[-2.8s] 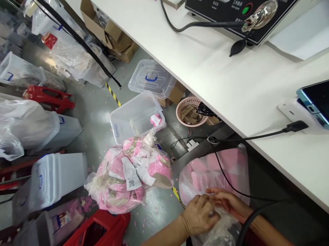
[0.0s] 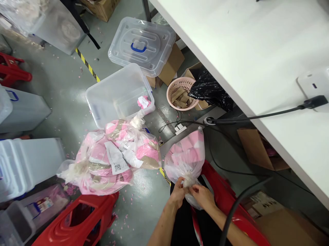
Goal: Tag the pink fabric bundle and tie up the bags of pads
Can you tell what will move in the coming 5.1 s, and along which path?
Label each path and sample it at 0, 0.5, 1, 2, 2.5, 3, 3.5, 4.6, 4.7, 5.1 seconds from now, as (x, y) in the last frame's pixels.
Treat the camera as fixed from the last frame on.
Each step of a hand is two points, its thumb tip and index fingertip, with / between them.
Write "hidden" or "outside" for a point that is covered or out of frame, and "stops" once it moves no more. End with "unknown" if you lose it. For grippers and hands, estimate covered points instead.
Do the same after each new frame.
clear bag of pink pads: (185, 159) (181, 156) (180, 156) (181, 180) (161, 187) (139, 195) stops
knotted bag of pink and tan fabric: (139, 143) (139, 143) (139, 143) (139, 143) (139, 143) (138, 142) (138, 140) (132, 145) (132, 145) (134, 145)

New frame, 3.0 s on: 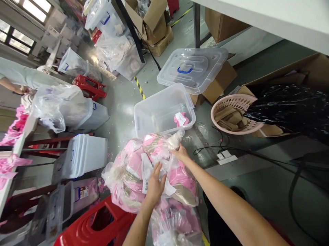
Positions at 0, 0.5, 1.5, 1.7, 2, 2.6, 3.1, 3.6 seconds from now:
knotted bag of pink and tan fabric: (177, 163) (179, 159) (175, 165) (175, 164) (177, 166) (180, 167) (172, 162) (169, 170)
left hand: (165, 175)/(162, 165) (157, 181)/(160, 173) (162, 204)/(162, 208) (159, 204)/(165, 203) (152, 215)/(166, 206) (156, 205)/(163, 209) (152, 207)/(152, 201) (136, 213)/(146, 208)

